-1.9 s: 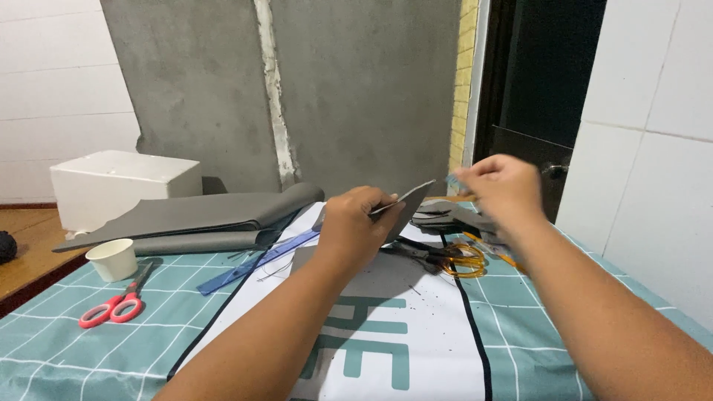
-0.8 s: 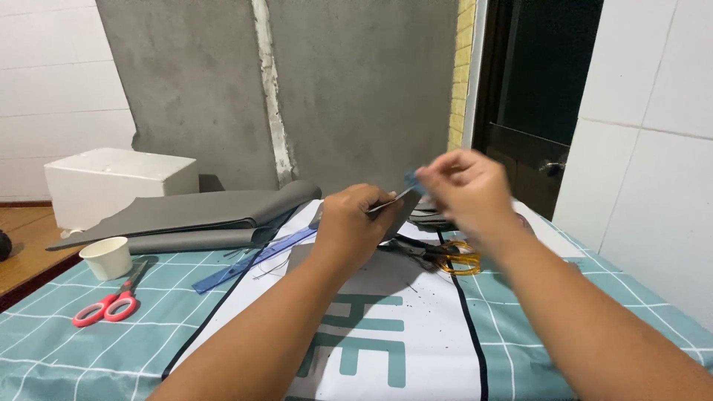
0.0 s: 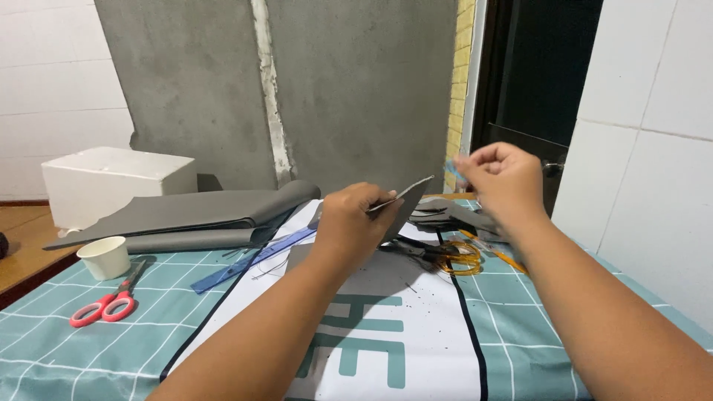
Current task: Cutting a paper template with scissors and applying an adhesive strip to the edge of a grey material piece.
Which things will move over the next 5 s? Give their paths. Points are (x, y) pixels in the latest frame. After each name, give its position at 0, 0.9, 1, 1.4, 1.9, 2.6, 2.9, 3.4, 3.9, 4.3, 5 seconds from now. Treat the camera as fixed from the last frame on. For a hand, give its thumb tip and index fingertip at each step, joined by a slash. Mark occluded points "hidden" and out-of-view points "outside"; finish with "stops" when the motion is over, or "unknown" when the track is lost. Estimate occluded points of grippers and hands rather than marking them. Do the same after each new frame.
small blue-grey sandpaper piece: (453, 170) (460, 161) (465, 154) (411, 182) (434, 159) (429, 164) (402, 182) (422, 171) (400, 185) (410, 175) (428, 176)
right hand: (454, 160)/(465, 164) (465, 156)/(471, 157) (470, 153)/(473, 150) (417, 184)/(413, 177) (439, 165)/(433, 155) (431, 170)/(435, 165) (411, 194)/(400, 187) (431, 177)/(426, 172) (410, 196)/(404, 190) (416, 188)/(410, 188) (435, 189)/(434, 186)

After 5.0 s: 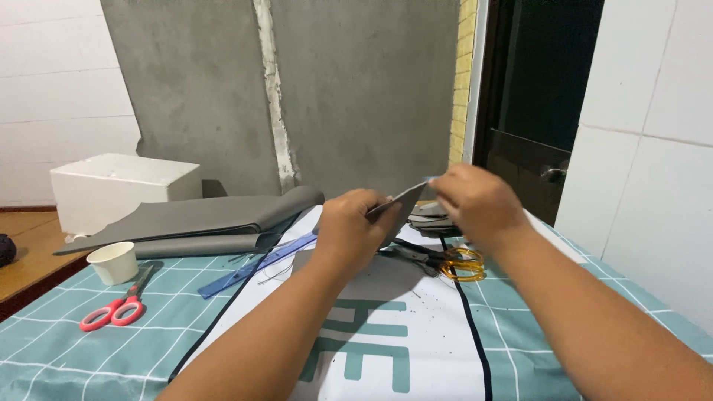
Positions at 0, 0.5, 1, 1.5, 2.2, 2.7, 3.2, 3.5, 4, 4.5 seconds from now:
grey leather pouch with flap: (398, 214) (399, 212) (393, 189) (399, 195) (411, 195) (395, 220) (416, 230) (415, 221) (414, 164) (428, 190)
small blue-grey sandpaper piece: (430, 180) (450, 187) (433, 273) stops
left hand: (390, 202)/(385, 211) (389, 200)/(383, 208) (384, 197)/(383, 202) (402, 207)/(400, 216) (426, 224)/(411, 178) (362, 176)/(376, 182) (367, 193)/(373, 205) (373, 199)/(374, 208) (383, 196)/(388, 190) (424, 231)/(417, 201)
right hand: (437, 193)/(436, 190) (454, 195)/(453, 192) (416, 200)/(403, 201) (437, 173)/(438, 187) (420, 195)/(411, 184) (422, 184)/(423, 179) (427, 180)/(428, 180) (435, 171)/(434, 174) (435, 177)/(439, 174) (413, 206)/(424, 195)

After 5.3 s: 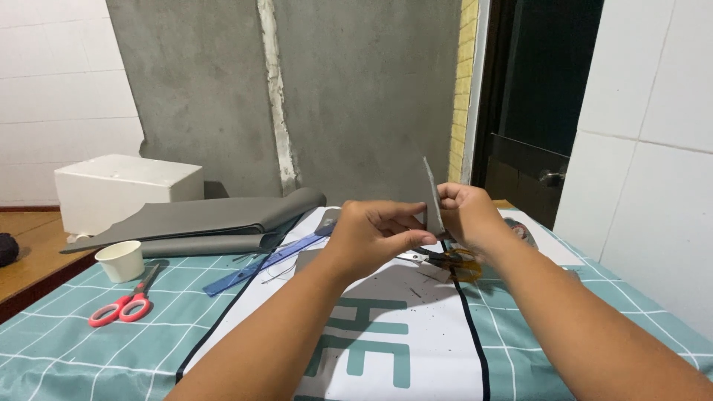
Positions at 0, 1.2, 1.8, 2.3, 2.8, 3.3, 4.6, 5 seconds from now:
grey leather pouch with flap: (433, 203) (429, 190) (406, 188) (406, 201) (407, 215) (406, 209) (401, 238) (396, 241)
left hand: (436, 240)/(427, 207) (415, 219)/(406, 188) (364, 200)/(369, 173) (353, 199)/(364, 183) (372, 193)/(376, 198) (367, 202)/(372, 173) (381, 217)/(392, 213) (389, 214)/(388, 219)
right hand: (418, 210)/(419, 203) (428, 192)/(434, 184) (431, 184)/(434, 174) (435, 187)/(430, 166) (433, 191)/(429, 191) (436, 180)/(435, 175) (424, 198)/(424, 192) (422, 197)/(419, 195)

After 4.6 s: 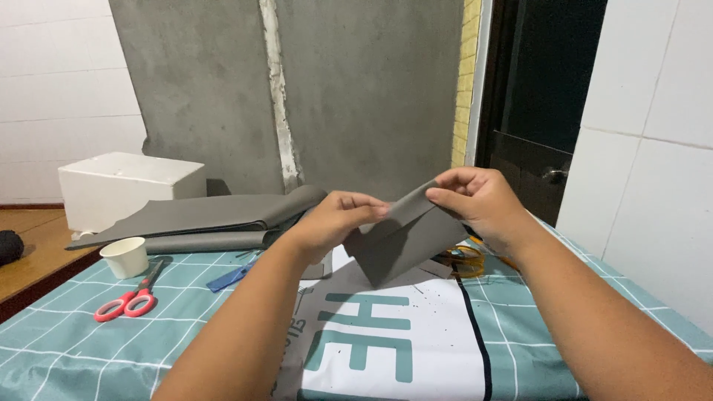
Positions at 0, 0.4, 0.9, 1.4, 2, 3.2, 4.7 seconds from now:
grey leather pouch with flap: (404, 236) (400, 239) (391, 243) (403, 227) (419, 244) (414, 251) (392, 221)
left hand: (385, 215)/(396, 210) (392, 211)/(391, 217) (389, 212)/(390, 213) (373, 209)/(365, 205) (379, 252)/(389, 237) (406, 250)/(407, 252) (384, 214)/(393, 218)
right hand: (428, 195)/(428, 189) (426, 194)/(423, 192) (399, 204)/(401, 203) (421, 194)/(431, 194) (436, 180)/(431, 192) (431, 179)/(432, 202) (458, 157)/(438, 162)

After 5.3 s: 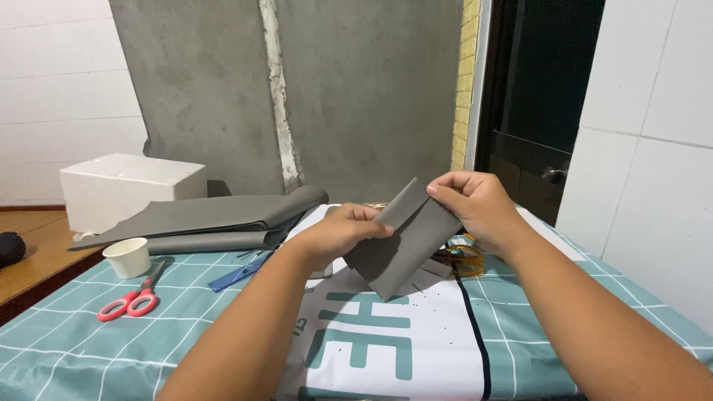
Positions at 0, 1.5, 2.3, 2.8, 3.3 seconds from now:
grey leather pouch with flap: (402, 239) (337, 190) (364, 184) (397, 196) (398, 203)
left hand: (397, 228)/(404, 235) (317, 178)/(307, 179) (349, 179)/(362, 175) (369, 208)/(357, 158) (378, 203)/(377, 186)
right hand: (428, 190)/(423, 191) (454, 179)/(447, 181) (457, 174)/(449, 177) (426, 197)/(423, 189) (427, 195)/(425, 194)

